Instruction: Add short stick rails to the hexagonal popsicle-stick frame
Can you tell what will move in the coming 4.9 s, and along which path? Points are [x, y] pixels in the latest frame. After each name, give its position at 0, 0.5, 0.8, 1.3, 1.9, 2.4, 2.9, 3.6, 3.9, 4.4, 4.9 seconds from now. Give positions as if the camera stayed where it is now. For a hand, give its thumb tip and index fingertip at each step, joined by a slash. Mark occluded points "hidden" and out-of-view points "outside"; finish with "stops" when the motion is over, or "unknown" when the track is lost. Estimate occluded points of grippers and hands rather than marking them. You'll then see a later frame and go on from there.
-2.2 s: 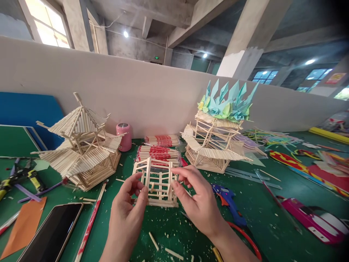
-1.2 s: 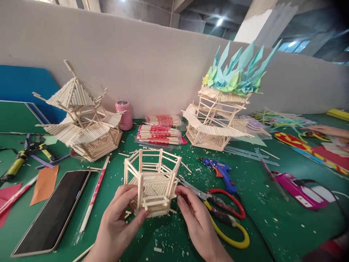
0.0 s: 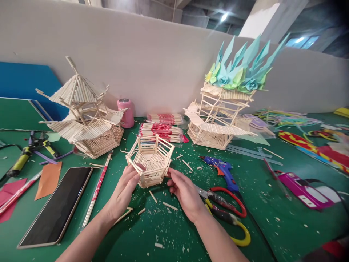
left hand: [138, 172]/[150, 172] [135, 201]/[139, 186] [135, 218]/[143, 204] [133, 207]/[135, 198] [140, 189]/[144, 182] [143, 189]/[148, 191] [144, 190]/[150, 192] [139, 183]/[144, 183] [141, 185]/[145, 187] [143, 195]/[146, 184] [145, 192]/[148, 182]
right hand: [170, 171]/[165, 169] [157, 201]/[151, 198] [161, 210]/[158, 218] [173, 193]/[170, 186] [171, 180]/[168, 177] [173, 181]/[167, 176] [173, 181]/[168, 173] [170, 184]/[172, 170] [160, 189]/[157, 180] [172, 183]/[169, 181] [166, 189]/[162, 178]

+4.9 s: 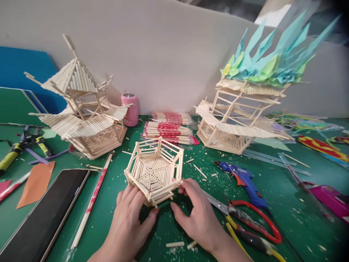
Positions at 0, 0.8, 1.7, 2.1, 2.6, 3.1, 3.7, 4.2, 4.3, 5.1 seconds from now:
left hand: [151, 204]/[156, 192] [153, 204]/[157, 194] [121, 177]/[125, 173] [133, 194]/[135, 206] [140, 211]/[146, 204] [132, 200]/[143, 193] [146, 219]/[158, 207] [131, 211]/[132, 221] [133, 213]/[136, 221] [143, 225]/[145, 221]
right hand: [178, 202]/[173, 187] [174, 198]/[172, 189] [188, 190]/[185, 178] [178, 187]/[176, 190] [192, 174]/[187, 163] [199, 190]/[197, 178] [203, 188]/[202, 176] [213, 184]/[215, 171] [215, 184]/[216, 170] [213, 185]/[214, 173]

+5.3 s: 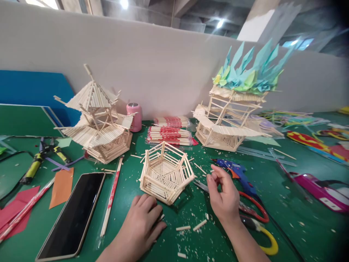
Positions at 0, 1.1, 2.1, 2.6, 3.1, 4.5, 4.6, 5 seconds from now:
hexagonal stick frame: [166, 173] [166, 173] [166, 172] [166, 171] [160, 168] [159, 162] stops
left hand: [165, 221]/[163, 217] [164, 259]/[167, 233] [158, 197]/[160, 195] [171, 199]/[175, 197] [162, 187]/[165, 188] [154, 183]/[156, 183] [153, 183]/[154, 179] [127, 202]/[127, 198]
right hand: [210, 176]/[210, 167] [202, 217]/[194, 213] [196, 183]/[190, 170] [194, 181]/[188, 170] [199, 179]/[198, 163] [192, 198]/[186, 189] [191, 197]/[188, 194] [195, 198]/[191, 209]

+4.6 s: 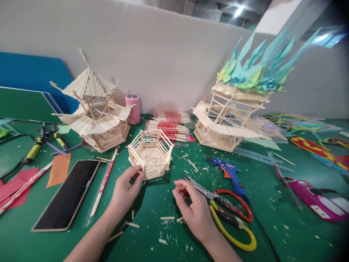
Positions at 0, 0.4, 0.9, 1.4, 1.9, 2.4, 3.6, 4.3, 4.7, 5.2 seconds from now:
hexagonal stick frame: [151, 155] [149, 156] [149, 156] [149, 156] [149, 156] [149, 156] [154, 153] [156, 147] [157, 144] [158, 147]
long wooden stick: [113, 237] [113, 237] [78, 256] [126, 213] [134, 207] [134, 202] [145, 166] [152, 154] [152, 150] [155, 153]
left hand: [143, 174]/[144, 171] [113, 189]/[115, 185] [140, 246]/[132, 207] [115, 183]/[117, 173] [126, 209]/[128, 214] [125, 206]/[129, 210] [137, 166]/[136, 173] [147, 153]/[145, 159] [147, 149]/[145, 154] [149, 151]/[148, 158]
right hand: [177, 190]/[174, 187] [180, 191]/[175, 201] [173, 195]/[170, 188] [172, 198]/[168, 190] [168, 199]/[164, 197] [176, 187]/[172, 182] [167, 150]/[170, 159] [168, 139]/[171, 149] [167, 137]/[175, 148] [170, 136]/[174, 148]

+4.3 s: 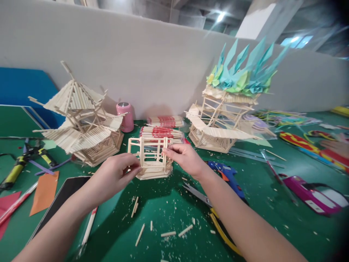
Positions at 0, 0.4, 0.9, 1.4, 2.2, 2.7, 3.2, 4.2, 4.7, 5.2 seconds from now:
hexagonal stick frame: [151, 158] [151, 154] [153, 158] [154, 159] [154, 159] [154, 161] [154, 164] stops
left hand: [141, 167]/[140, 173] [141, 162]/[139, 168] [143, 165]/[142, 172] [141, 163]/[141, 172] [140, 164]/[139, 172] [141, 165]/[138, 173] [142, 172]/[140, 176] [141, 174]/[141, 177] stops
right hand: [162, 149]/[167, 159] [162, 147]/[170, 158] [164, 146]/[169, 158] [166, 148]/[170, 160] [167, 147]/[170, 160] [167, 149]/[171, 161] [167, 152]/[169, 166] stops

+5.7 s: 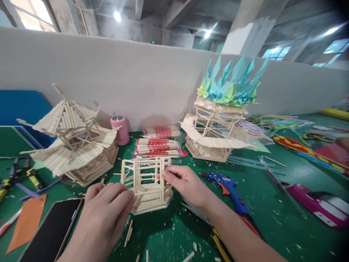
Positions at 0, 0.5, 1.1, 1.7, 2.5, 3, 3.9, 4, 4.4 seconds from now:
long wooden stick: [142, 193] [142, 193] [142, 194] [142, 192] [142, 192] [142, 193] [142, 194] [142, 193] [141, 200]
left hand: [131, 199]/[132, 202] [131, 199]/[132, 203] [129, 199]/[131, 203] [133, 196]/[132, 201] [133, 199]/[132, 204] [134, 197]/[132, 202] [133, 198]/[133, 204] [134, 199]/[133, 205] [131, 206]/[132, 213]
right hand: [160, 172]/[165, 189] [160, 173]/[164, 188] [160, 173]/[165, 189] [159, 169]/[163, 183] [160, 169]/[165, 183] [160, 169]/[165, 183] [159, 170]/[164, 185] [160, 170]/[163, 185] [160, 180]/[166, 194]

